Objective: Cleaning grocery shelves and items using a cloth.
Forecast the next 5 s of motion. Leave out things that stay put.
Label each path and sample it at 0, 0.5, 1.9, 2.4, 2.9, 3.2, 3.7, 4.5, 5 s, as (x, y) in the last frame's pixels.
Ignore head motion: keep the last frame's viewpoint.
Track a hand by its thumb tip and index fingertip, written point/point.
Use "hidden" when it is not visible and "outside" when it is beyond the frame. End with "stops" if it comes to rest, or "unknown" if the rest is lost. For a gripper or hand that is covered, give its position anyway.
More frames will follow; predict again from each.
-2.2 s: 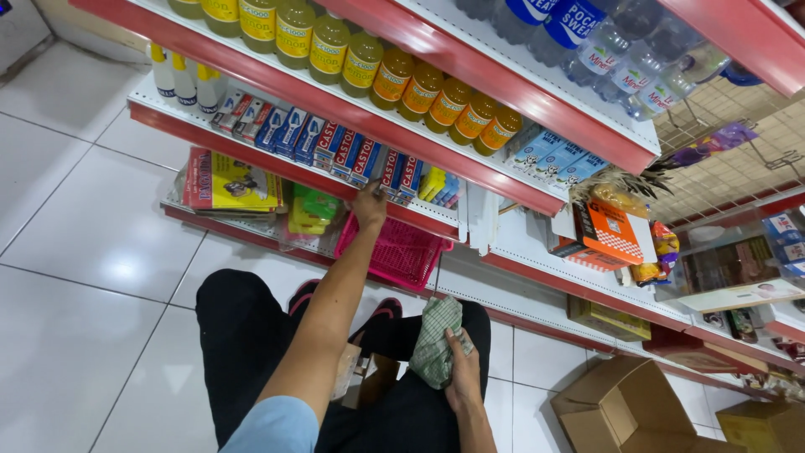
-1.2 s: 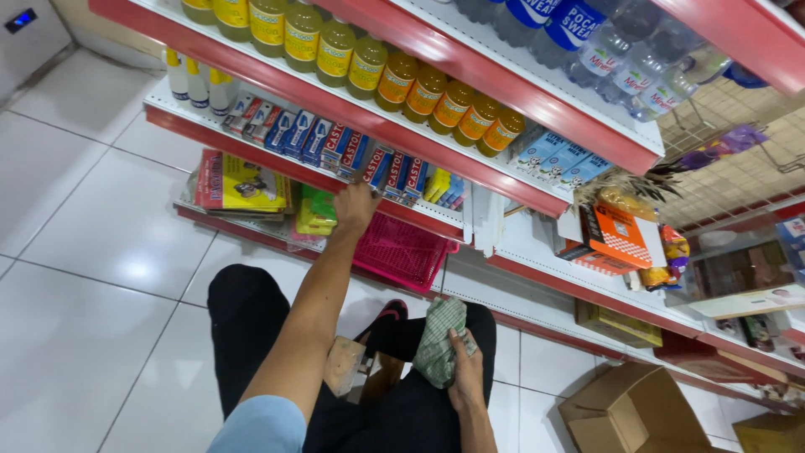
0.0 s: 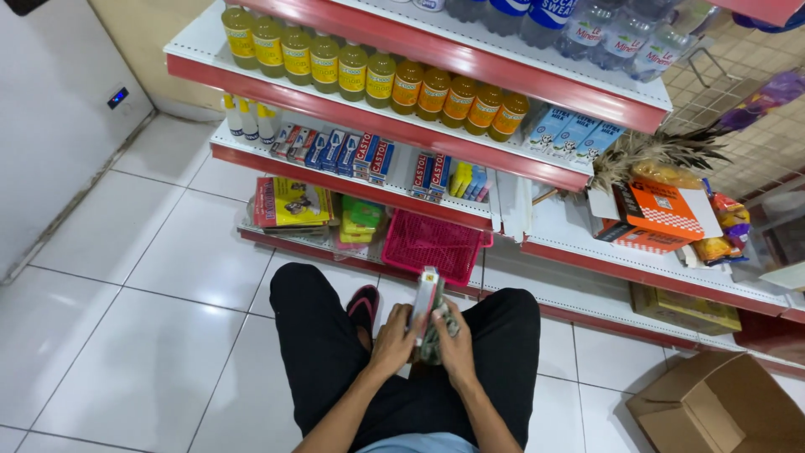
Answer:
green checked cloth: (439, 330) (441, 292) (390, 320) (409, 317) (415, 297) (421, 292) (415, 312) (432, 287) (416, 304)
red and blue Castol glue box: (425, 302) (423, 316) (391, 297) (406, 301) (412, 306) (410, 318) (409, 308) (420, 324) (406, 313)
left hand: (425, 323)/(416, 313) (417, 318)/(416, 303) (385, 302)/(401, 304) (401, 304)/(410, 302) (407, 309)/(420, 305) (403, 307)/(409, 305) (392, 299)/(408, 299) (406, 306)/(419, 309) (394, 299)/(389, 296)
right hand: (436, 314)/(435, 298) (439, 294)/(444, 271) (398, 336)/(392, 313) (418, 338)/(411, 314) (422, 329)/(417, 305) (430, 320)/(421, 292) (424, 332)/(416, 308) (434, 310)/(431, 287) (422, 327)/(418, 305)

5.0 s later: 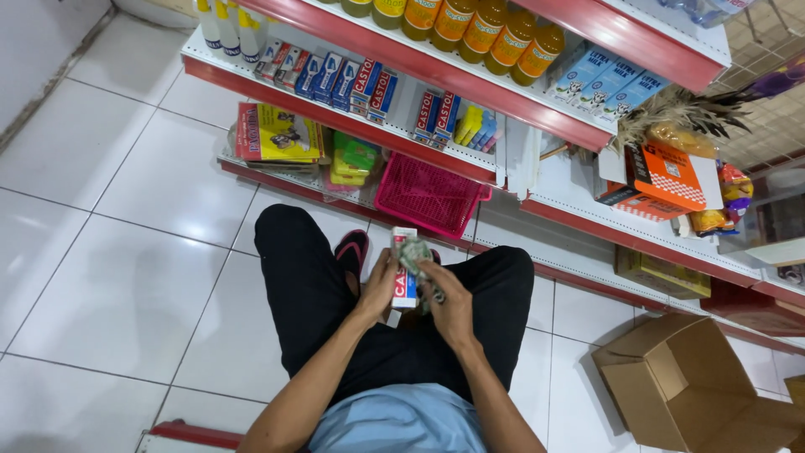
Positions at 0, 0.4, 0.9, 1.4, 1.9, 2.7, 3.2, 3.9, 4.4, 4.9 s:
green checked cloth: (418, 262) (408, 295) (416, 314) (449, 249) (467, 269) (458, 257) (502, 280) (511, 291) (501, 294) (500, 296)
red and blue Castol glue box: (404, 268) (387, 258) (402, 261) (420, 320) (404, 320) (390, 260) (389, 197) (425, 104) (427, 111) (427, 112)
left hand: (391, 253)/(385, 248) (381, 248)/(400, 246) (397, 250)/(406, 242) (422, 281)/(432, 284) (391, 322)/(416, 316) (380, 244)/(407, 259) (385, 204)/(388, 199) (423, 112)/(423, 106) stops
right hand: (422, 285)/(420, 262) (413, 293)/(413, 275) (421, 280)/(409, 270) (456, 240)/(454, 230) (479, 259)/(474, 251) (465, 250)/(466, 238) (522, 277)/(519, 268) (534, 286)/(526, 281) (523, 289)/(520, 287) (521, 289)/(522, 289)

